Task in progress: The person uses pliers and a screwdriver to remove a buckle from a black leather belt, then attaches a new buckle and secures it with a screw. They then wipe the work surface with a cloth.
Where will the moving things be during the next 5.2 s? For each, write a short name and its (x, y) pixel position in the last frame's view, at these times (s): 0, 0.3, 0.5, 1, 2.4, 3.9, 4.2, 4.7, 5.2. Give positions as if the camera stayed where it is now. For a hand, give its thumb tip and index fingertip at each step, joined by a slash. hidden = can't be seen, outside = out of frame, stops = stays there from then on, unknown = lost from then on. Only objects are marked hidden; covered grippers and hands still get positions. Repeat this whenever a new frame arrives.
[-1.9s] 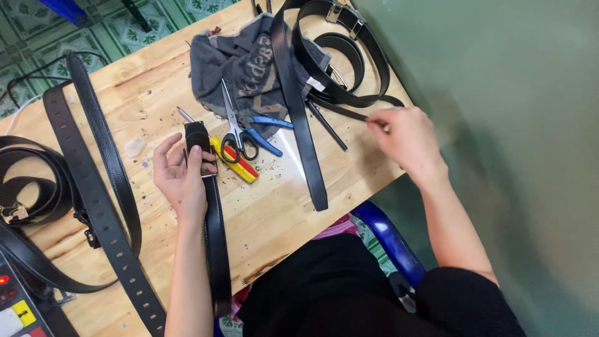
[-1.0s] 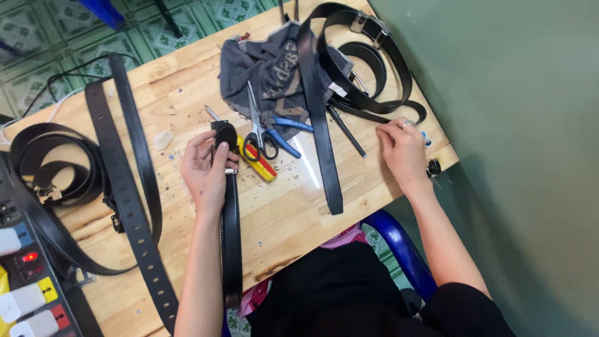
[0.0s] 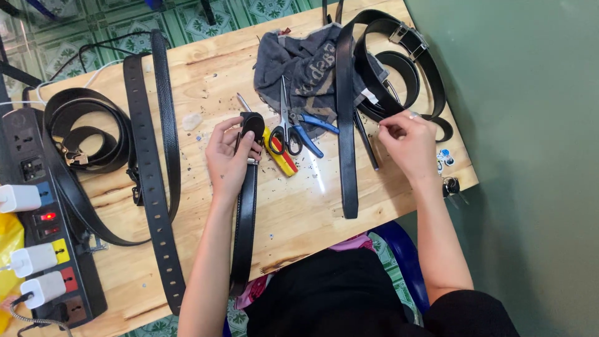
metal buckle with leather tab: (252, 128) (252, 128) (252, 127) (252, 128) (242, 130) (244, 134) (249, 135) (265, 132) (267, 134)
thin black metal rod: (367, 141) (359, 143) (351, 130) stops
left hand: (251, 133)/(243, 119) (251, 133)/(242, 119) (251, 132)/(243, 118) (250, 133)/(243, 118) (235, 130)/(229, 117) (235, 130)/(227, 119) (244, 134)/(234, 119) (261, 139)/(258, 124) (269, 139)/(269, 129)
right hand: (383, 128)/(380, 124) (366, 138)/(366, 140) (368, 139)/(368, 142) (371, 136)/(370, 135) (302, 105)/(300, 108) (289, 129)/(287, 129) (293, 123)/(290, 121) (280, 138)/(281, 133) (276, 137)/(276, 135)

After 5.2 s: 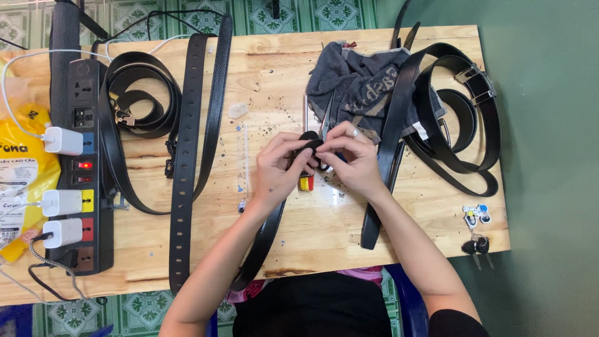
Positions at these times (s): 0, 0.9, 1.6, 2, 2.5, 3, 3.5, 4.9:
black leather belt strap: (267, 229) (267, 233) (268, 228) (271, 223) (276, 224) (281, 223) (281, 221) (272, 223)
metal buckle with leather tab: (310, 144) (312, 147) (328, 132) (351, 108) (337, 122) (322, 137) (323, 140) (319, 138)
left hand: (310, 149)/(313, 140) (307, 151)/(315, 145) (285, 141)/(284, 128) (297, 160)/(290, 145) (308, 157)/(304, 143) (312, 158)/(308, 144) (313, 160)/(314, 153) (306, 154)/(304, 142)
right hand: (318, 149)/(318, 147) (320, 150)/(324, 139) (350, 132)/(347, 135) (356, 127)/(353, 128) (336, 146)/(327, 149) (327, 169)/(334, 173) (329, 177)/(327, 180) (322, 152)/(325, 146)

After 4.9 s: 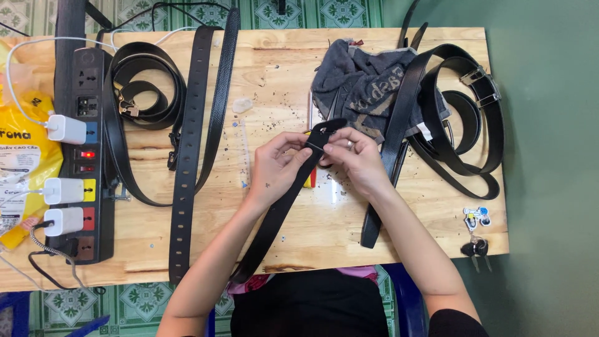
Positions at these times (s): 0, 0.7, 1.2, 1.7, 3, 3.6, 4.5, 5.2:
black leather belt strap: (275, 217) (286, 225) (274, 239) (276, 246) (290, 216) (291, 217) (286, 218) (288, 213)
metal buckle with leather tab: (324, 134) (336, 132) (355, 115) (346, 127) (329, 134) (330, 131) (326, 132) (325, 133)
left hand: (311, 149)/(309, 137) (329, 180)/(318, 166) (327, 182)/(322, 190) (335, 183)/(330, 199) (319, 150)/(314, 143) (318, 150)/(312, 142) (315, 149)/(309, 143) (319, 153)/(319, 146)
right hand: (326, 148)/(330, 142) (329, 144)/(345, 131) (352, 127)/(370, 121) (337, 141)/(359, 129) (326, 152)/(343, 143) (328, 152)/(339, 144) (322, 156)/(332, 139) (322, 156)/(342, 137)

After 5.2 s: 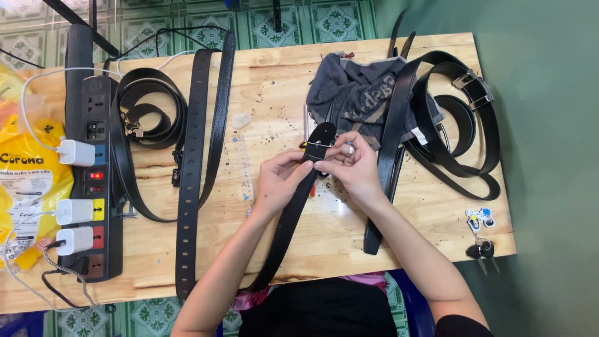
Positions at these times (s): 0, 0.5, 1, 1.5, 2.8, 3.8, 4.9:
black leather belt strap: (287, 223) (285, 223) (285, 226) (283, 228) (280, 228) (275, 223) (277, 229)
metal buckle with leather tab: (319, 143) (316, 140) (321, 137) (318, 137) (317, 137) (302, 145) (308, 145)
left hand: (315, 162)/(314, 156) (309, 162)/(296, 154) (307, 167)/(309, 153) (308, 176)/(298, 152) (307, 173)/(298, 150) (297, 158)/(269, 142) (307, 160)/(293, 154)
right hand: (317, 165)/(337, 146) (339, 146)/(320, 142) (316, 161)/(318, 148) (316, 163)/(315, 151) (310, 169)/(315, 149) (370, 131)/(366, 129) (315, 160)/(315, 161)

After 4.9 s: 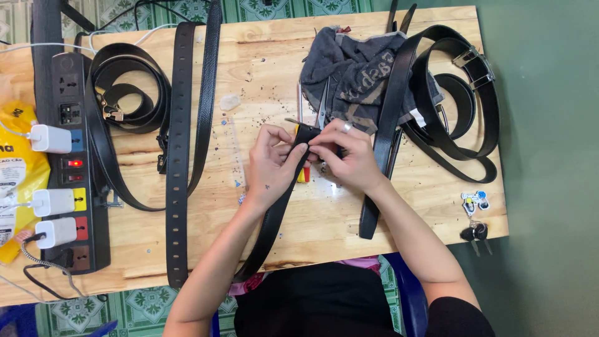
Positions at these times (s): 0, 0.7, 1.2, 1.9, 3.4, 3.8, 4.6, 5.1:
black leather belt strap: (272, 217) (274, 217) (273, 218) (273, 222) (277, 220) (272, 213) (258, 207) (255, 210)
metal buckle with leather tab: (303, 128) (303, 129) (303, 129) (303, 127) (305, 128) (298, 125) (271, 107) (269, 120)
yellow and red screwdriver: (303, 170) (303, 170) (303, 170) (303, 170) (303, 170) (303, 170) (304, 146) (333, 200)
left hand: (302, 145)/(287, 138) (301, 149)/(293, 144) (302, 149)/(291, 147) (300, 147)/(285, 147) (300, 152)/(291, 148) (287, 144)/(276, 134) (265, 134)/(252, 120) (267, 141)/(259, 119)
right hand: (311, 144)/(311, 145) (313, 140)/(313, 141) (311, 143)/(311, 142) (308, 142)/(308, 143) (311, 148)/(311, 150) (303, 150)/(314, 157) (324, 159)/(318, 140) (339, 216)/(334, 212)

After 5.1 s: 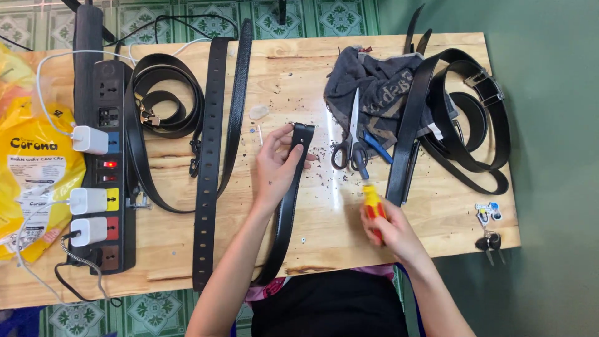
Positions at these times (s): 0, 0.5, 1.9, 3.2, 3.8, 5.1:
black leather belt strap: (285, 213) (287, 222) (287, 226) (284, 225) (275, 224) (281, 225)
metal buckle with leather tab: (302, 128) (315, 131) (313, 131) (288, 128) (267, 121) (273, 124)
yellow and red screwdriver: (373, 201) (354, 194) (349, 189) (345, 171) (333, 156) (340, 152)
left hand: (299, 148)/(292, 127) (308, 154)/(309, 134) (305, 153)/(309, 135) (291, 145)/(290, 130) (271, 140)/(269, 125) (279, 141)/(278, 126)
right hand: (366, 221)/(360, 217) (354, 206)/(359, 192) (366, 203)/(353, 193) (353, 176)/(351, 172) (336, 162)/(344, 150) (344, 162)/(354, 149)

